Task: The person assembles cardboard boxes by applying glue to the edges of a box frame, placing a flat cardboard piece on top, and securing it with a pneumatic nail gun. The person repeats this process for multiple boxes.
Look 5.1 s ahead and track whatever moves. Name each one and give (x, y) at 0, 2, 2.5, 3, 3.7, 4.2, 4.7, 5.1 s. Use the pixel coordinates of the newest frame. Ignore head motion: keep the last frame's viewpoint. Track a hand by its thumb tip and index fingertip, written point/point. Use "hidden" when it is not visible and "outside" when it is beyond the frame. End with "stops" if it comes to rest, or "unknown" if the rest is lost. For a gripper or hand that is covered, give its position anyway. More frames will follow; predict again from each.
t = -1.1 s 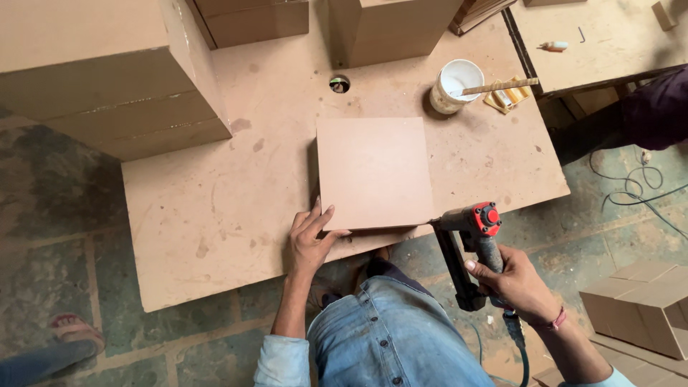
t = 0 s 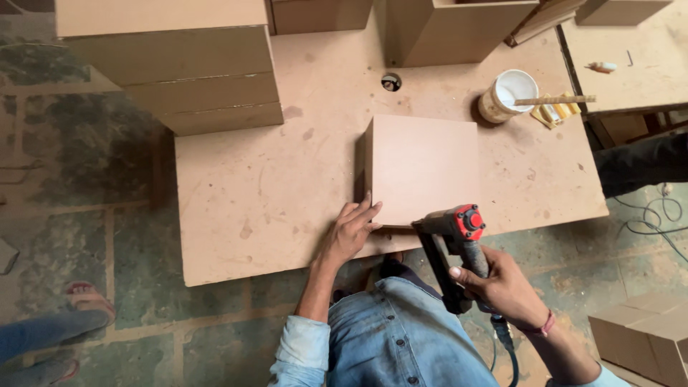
shallow square cardboard box: (421, 174) hidden (402, 167) (416, 169) (429, 167) (433, 170) stops
red and grey pneumatic nail gun: (454, 253) (444, 219) (493, 207) (520, 246) (519, 247) (494, 249) (494, 250) (455, 249)
right hand: (452, 269)/(459, 272) (445, 243)/(443, 239) (485, 222)/(486, 212) (515, 261)/(523, 272) (510, 261)/(517, 269) (483, 264)/(492, 270) (484, 261)/(493, 266) (449, 267)/(460, 274)

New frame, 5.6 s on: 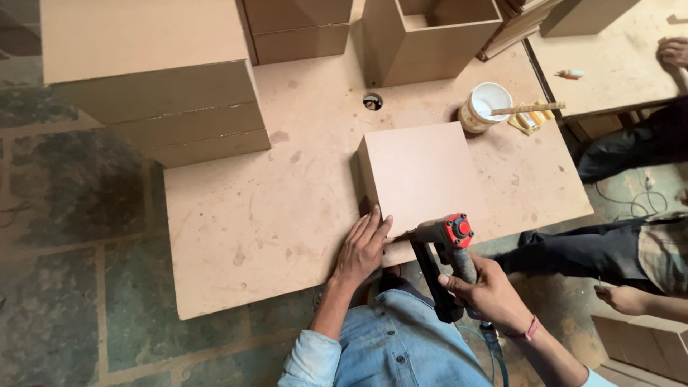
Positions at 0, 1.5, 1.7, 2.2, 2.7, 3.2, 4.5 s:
shallow square cardboard box: (419, 183) hidden (369, 191) (390, 200) (400, 193) (400, 193) (408, 185)
red and grey pneumatic nail gun: (445, 260) (459, 216) (472, 233) (484, 253) (496, 270) (485, 272) (481, 220)
right hand: (441, 278)/(447, 277) (449, 236)/(456, 225) (461, 250)/(465, 247) (476, 261)/(481, 265) (489, 282)/(490, 284) (477, 288)/(477, 286) (507, 210)/(498, 211)

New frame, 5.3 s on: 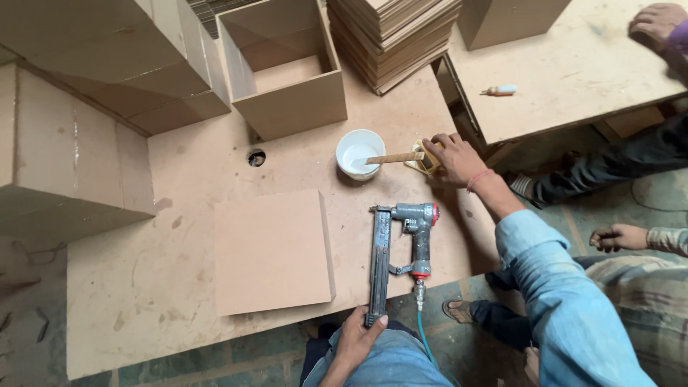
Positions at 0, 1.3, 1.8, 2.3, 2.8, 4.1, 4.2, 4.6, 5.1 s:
red and grey pneumatic nail gun: (400, 249) (406, 252) (405, 250) (405, 251) (403, 248) (396, 259) stops
bunch of orange nail strips: hidden hidden hidden hidden (449, 172) (446, 203) stops
single orange nail strip: hidden hidden hidden hidden hidden (446, 184) (431, 199) (375, 238) (375, 239)
left hand: (385, 319)/(377, 317) (391, 321)/(378, 318) (390, 321)/(378, 319) (390, 322)/(378, 320) (391, 320)/(378, 317) (383, 334)/(374, 333) (381, 333)/(373, 333) (375, 336)/(367, 334) (370, 334)/(360, 330)
right hand: (437, 177)/(425, 142) (437, 175)/(428, 148) (440, 172)/(422, 153) (441, 167)/(419, 158) (453, 178)/(450, 168) (454, 194)/(451, 197) (441, 211)/(437, 214) (382, 243)/(385, 236) (382, 254)/(380, 245)

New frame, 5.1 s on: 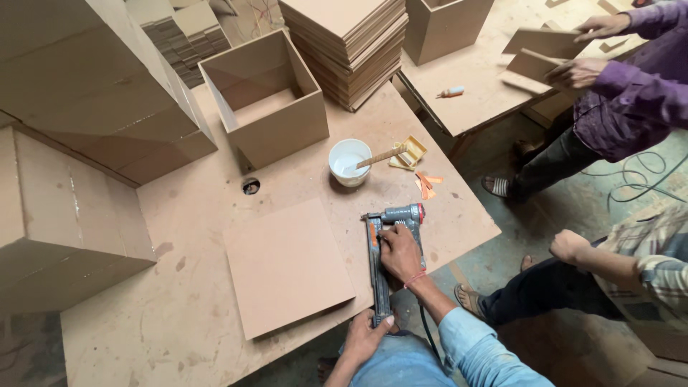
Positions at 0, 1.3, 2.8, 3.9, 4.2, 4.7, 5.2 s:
red and grey pneumatic nail gun: (391, 249) (391, 241) (400, 300) (328, 348) (329, 349) (287, 362) (280, 372)
left hand: (391, 320)/(380, 323) (383, 287)/(382, 296) (344, 352)/(343, 338) (274, 334)/(250, 312) (274, 335)/(252, 312) (266, 332)/(259, 315) (266, 336)/(259, 319)
right hand: (383, 242)/(379, 235) (396, 231)/(375, 215) (403, 309)/(405, 312) (335, 382)/(345, 349) (336, 384)/(345, 352) outside/(311, 376) outside/(303, 386)

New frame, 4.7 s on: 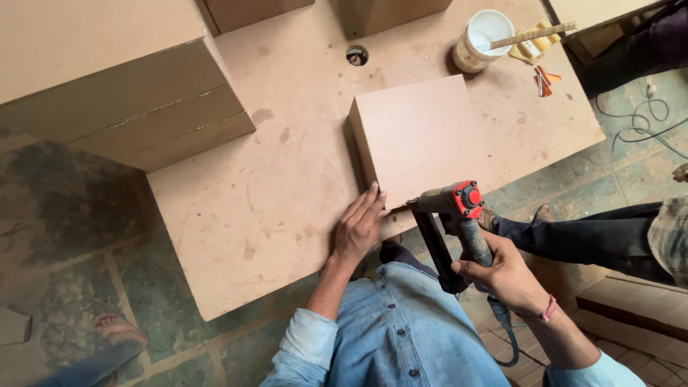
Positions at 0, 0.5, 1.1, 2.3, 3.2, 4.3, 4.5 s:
shallow square cardboard box: (416, 145) (419, 149) (398, 143) (392, 193) (362, 166) (361, 178) (347, 167)
red and grey pneumatic nail gun: (451, 229) (444, 237) (539, 177) (510, 111) stops
wooden glue spreader stick: (528, 37) (528, 37) (528, 37) (528, 37) (528, 37) (511, 48) (519, 71)
left hand: (381, 210)/(382, 191) (385, 213)/(385, 194) (378, 203)/(359, 181) (362, 197)/(344, 183) (324, 197)/(297, 173) (313, 206)/(297, 186) (290, 184)/(276, 158)
right hand: (456, 266)/(454, 247) (448, 272)/(447, 255) (526, 201)/(524, 195) (442, 145)/(419, 149) (427, 150)/(411, 138) (518, 61)/(514, 60) (526, 88)/(522, 88)

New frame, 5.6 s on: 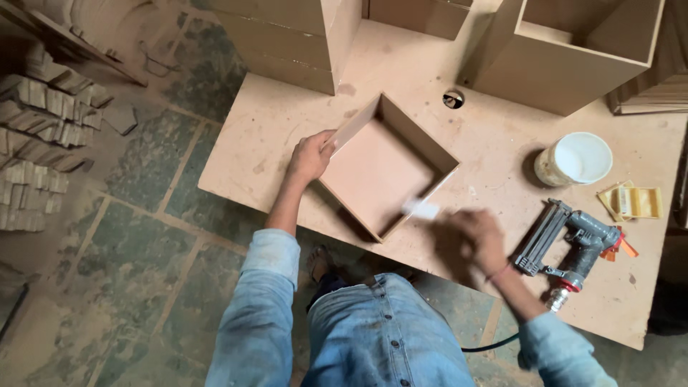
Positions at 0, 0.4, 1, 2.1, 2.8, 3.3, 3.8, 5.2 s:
shallow square cardboard box: (384, 168) (394, 174) (396, 176) (419, 179) (409, 175) stops
wooden glue spreader stick: (439, 215) (452, 246) (405, 250) (454, 256) (466, 253) (425, 252) (601, 188) (631, 175)
left hand: (333, 141)/(336, 129) (342, 190)/(336, 178) (337, 196)/(355, 150) (357, 188)/(379, 154) (390, 225)/(393, 203) (326, 184)/(326, 168) (330, 192)/(333, 183) (427, 215)/(401, 157)
right hand: (460, 237)/(449, 217) (458, 269)/(459, 249) (411, 282)/(415, 256) (445, 287)/(455, 260) (454, 277)/(470, 260) (404, 284)/(412, 257) (597, 216)/(600, 207) (598, 180)/(580, 187)

